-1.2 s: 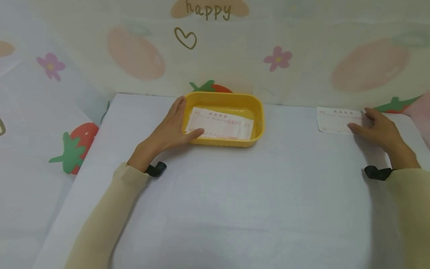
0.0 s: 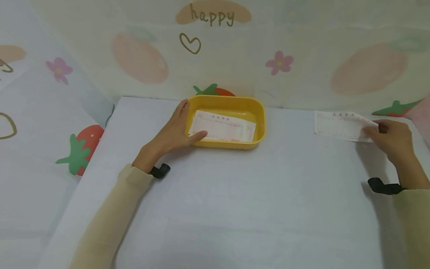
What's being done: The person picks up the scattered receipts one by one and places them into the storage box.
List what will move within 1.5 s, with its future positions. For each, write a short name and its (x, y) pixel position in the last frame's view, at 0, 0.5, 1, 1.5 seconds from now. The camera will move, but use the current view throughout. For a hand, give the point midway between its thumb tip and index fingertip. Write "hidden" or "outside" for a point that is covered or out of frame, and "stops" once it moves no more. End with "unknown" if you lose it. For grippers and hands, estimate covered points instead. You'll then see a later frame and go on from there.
white paper receipt with red print: (345, 126) (340, 125) (330, 119) (298, 112)
right hand: (356, 126) (348, 126) (347, 123) (314, 117)

